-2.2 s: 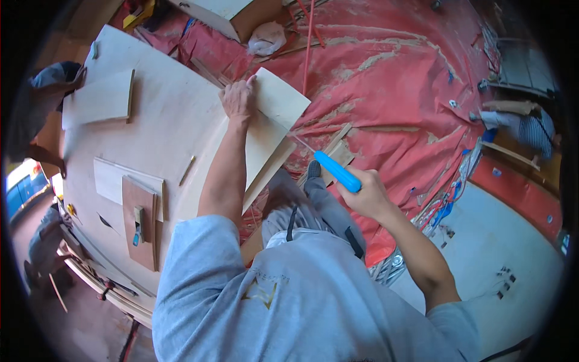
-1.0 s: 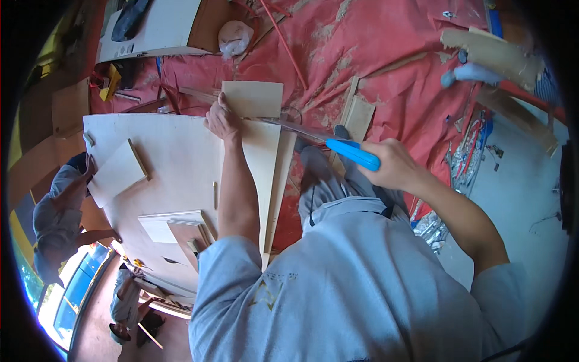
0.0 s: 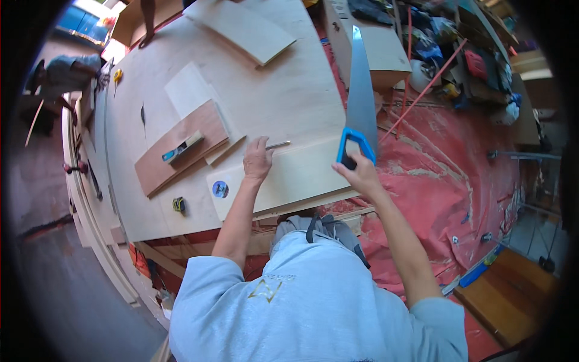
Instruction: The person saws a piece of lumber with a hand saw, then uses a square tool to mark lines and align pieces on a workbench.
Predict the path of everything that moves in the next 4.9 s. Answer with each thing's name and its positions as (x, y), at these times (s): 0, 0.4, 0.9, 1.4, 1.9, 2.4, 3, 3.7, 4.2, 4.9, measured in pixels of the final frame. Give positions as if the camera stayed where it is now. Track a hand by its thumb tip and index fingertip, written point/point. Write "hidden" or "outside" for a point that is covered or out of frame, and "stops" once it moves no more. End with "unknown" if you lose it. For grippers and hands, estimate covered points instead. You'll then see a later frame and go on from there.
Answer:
hand saw with blue handle: (360, 104) (313, 80) (303, 83) (317, 110) stops
wooden hand plane: (183, 148) (183, 148) (183, 148) (283, 167) (379, 179) (354, 132) (355, 128) (355, 123) (373, 194) (367, 170)
pale plywood board with round blue sticker: (285, 176) (285, 176) (285, 176) (285, 176) (285, 176) (268, 187) (275, 186) (271, 178) (267, 171) (266, 174)
left hand: (272, 150)/(268, 137) (218, 194)/(210, 188) (191, 161)/(175, 142) (279, 168)/(274, 163) (371, 176)/(379, 162) (346, 159)/(334, 142) (350, 158)/(338, 142) (349, 154)/(339, 139) stops
right hand: (336, 166)/(345, 158) (297, 130)/(308, 120) (304, 130)/(303, 120) (310, 176)/(310, 162) (368, 190)/(372, 178) (352, 134)/(345, 137) (354, 130)/(352, 139) (353, 129)/(350, 136) (372, 196)/(367, 199) (367, 175)/(364, 176)

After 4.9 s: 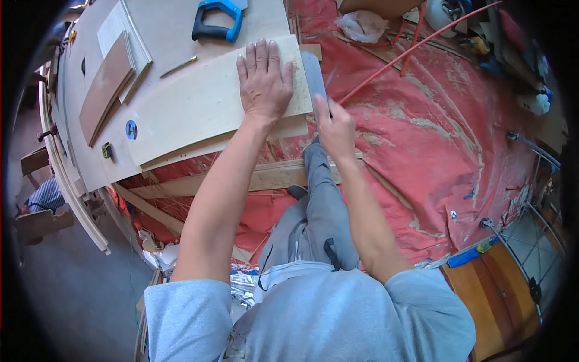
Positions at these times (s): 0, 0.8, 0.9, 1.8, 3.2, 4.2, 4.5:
wooden hand plane: (316, 89) (311, 59) (318, 90) (371, 144) (336, 61) (329, 60) (337, 114)
pale plywood board with round blue sticker: (213, 101) (217, 98) (216, 98) (203, 97) (238, 106) (228, 113) (226, 112)
left hand: (290, 65)/(272, 42) (291, 64)/(272, 41) (291, 64)/(272, 41) (304, 105)/(303, 68) (307, 62)/(304, 41) (310, 74)/(295, 50) (309, 72)/(293, 48)
right hand: (321, 100)/(321, 102) (309, 71)/(313, 76) (321, 103)/(322, 105) (377, 145)/(367, 162) (339, 57)/(333, 71) (327, 58)/(331, 75) (336, 115)/(339, 124)

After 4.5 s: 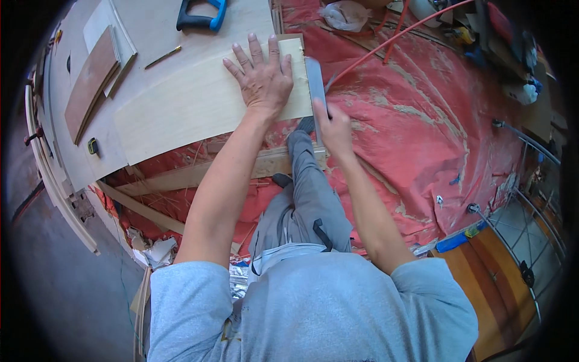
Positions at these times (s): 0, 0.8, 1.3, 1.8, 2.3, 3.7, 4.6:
wooden hand plane: (318, 98) (309, 59) (345, 70) (322, 123) (313, 11) (308, 40) (316, 85)
left hand: (289, 58)/(273, 36) (288, 60)/(280, 38) (307, 78)/(304, 51) (269, 74)/(254, 53) (261, 76)/(233, 58) (259, 82)/(231, 63) (250, 83)/(222, 65)
right hand: (316, 99)/(319, 108) (309, 66)/(311, 68) (345, 70)/(346, 74) (331, 139)/(342, 124) (317, 28)/(327, 16) (305, 48)/(318, 45) (318, 81)/(319, 83)

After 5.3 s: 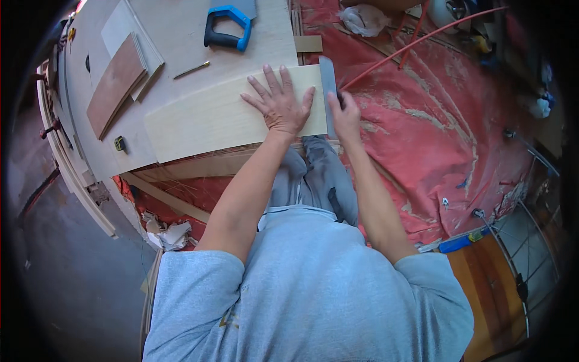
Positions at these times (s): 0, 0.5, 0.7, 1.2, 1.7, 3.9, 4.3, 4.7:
wooden hand plane: (329, 95) (323, 116) (318, 66) (328, 72) (331, 106) (381, 152) (317, 138) (265, 122)
pale plywood board with round blue sticker: (232, 113) (230, 115) (233, 113) (233, 112) (232, 114) (242, 115) (212, 121) (206, 123)
left hand: (312, 91)/(281, 67) (316, 92)/(284, 68) (316, 91)/(286, 67) (314, 92)/(283, 67) (312, 90)/(281, 67) (311, 72)/(310, 61) (282, 68)/(286, 58) (266, 69)/(275, 65)
right hand: (330, 94)/(331, 93) (334, 118)/(335, 117) (332, 68)/(333, 69) (330, 70)/(330, 73) (330, 100)/(331, 100) (359, 101)/(359, 106) (338, 94)/(337, 95) (303, 102)/(316, 95)

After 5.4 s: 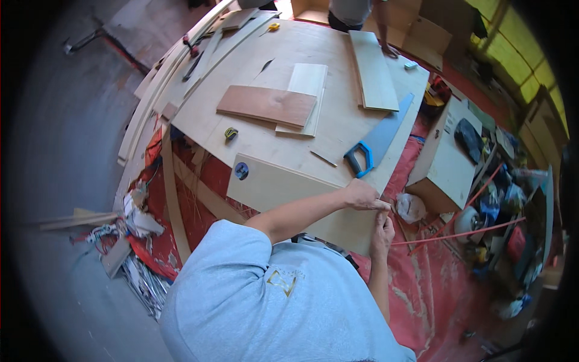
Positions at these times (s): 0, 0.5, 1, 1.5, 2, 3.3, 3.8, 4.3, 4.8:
pale plywood board with round blue sticker: (299, 199) (341, 200) (302, 188) (273, 133) (273, 126) (273, 133) (272, 111) stops
plain pale plywood board: (374, 71) (374, 71) (374, 71) (374, 71) (374, 71) (374, 73) (355, 87) (343, 135) (382, 150)
left hand: (384, 210)/(368, 200) (280, 159)/(272, 159) (241, 158)/(236, 165) (221, 117)/(218, 120) (225, 114)/(217, 118) (225, 111)/(216, 107) (304, 110)/(310, 114) (355, 133)/(363, 134) (371, 116)/(363, 135)
right hand: (380, 214)/(376, 215) (422, 225)/(414, 220) (375, 205)/(379, 215) (324, 145)/(329, 152) (312, 135)/(321, 135) (379, 108)/(381, 116) (355, 135)/(353, 138) (338, 237)/(333, 232) (351, 228)/(343, 229)

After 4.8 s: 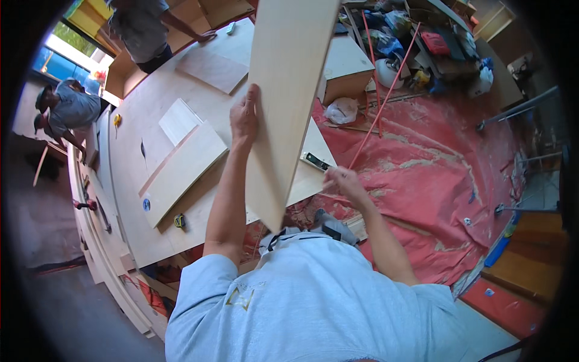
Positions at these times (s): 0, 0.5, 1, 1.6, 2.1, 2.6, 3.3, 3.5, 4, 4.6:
wooden hand plane: (318, 163) (315, 161) (244, 110) (234, 117) stops
pale plywood board with round blue sticker: (183, 172) (183, 172) (183, 172) (183, 172) (183, 172) (183, 172) (189, 181) (189, 179) (291, 175) (304, 169)
plain pale plywood board: (283, 100) (263, 177) (250, 230) (288, 204) (295, 182) (288, 184) stops
left hand: (249, 87)/(259, 106) (236, 180)/(229, 197) (228, 226)/(222, 239) (283, 177)/(271, 185) (295, 159)/(284, 162) (192, 213)/(188, 215) (160, 215)/(156, 221) (157, 222)/(158, 225) (224, 218)/(221, 218) (230, 221)/(224, 226)
right hand: (330, 171)/(326, 179) (322, 177)/(330, 169) (252, 120)/(260, 112) (348, 148)/(356, 146) (361, 149)/(366, 152) (325, 132)/(327, 130) (233, 145)/(239, 137) (235, 148)/(242, 144) (352, 151)/(361, 148) (348, 148)/(358, 141)

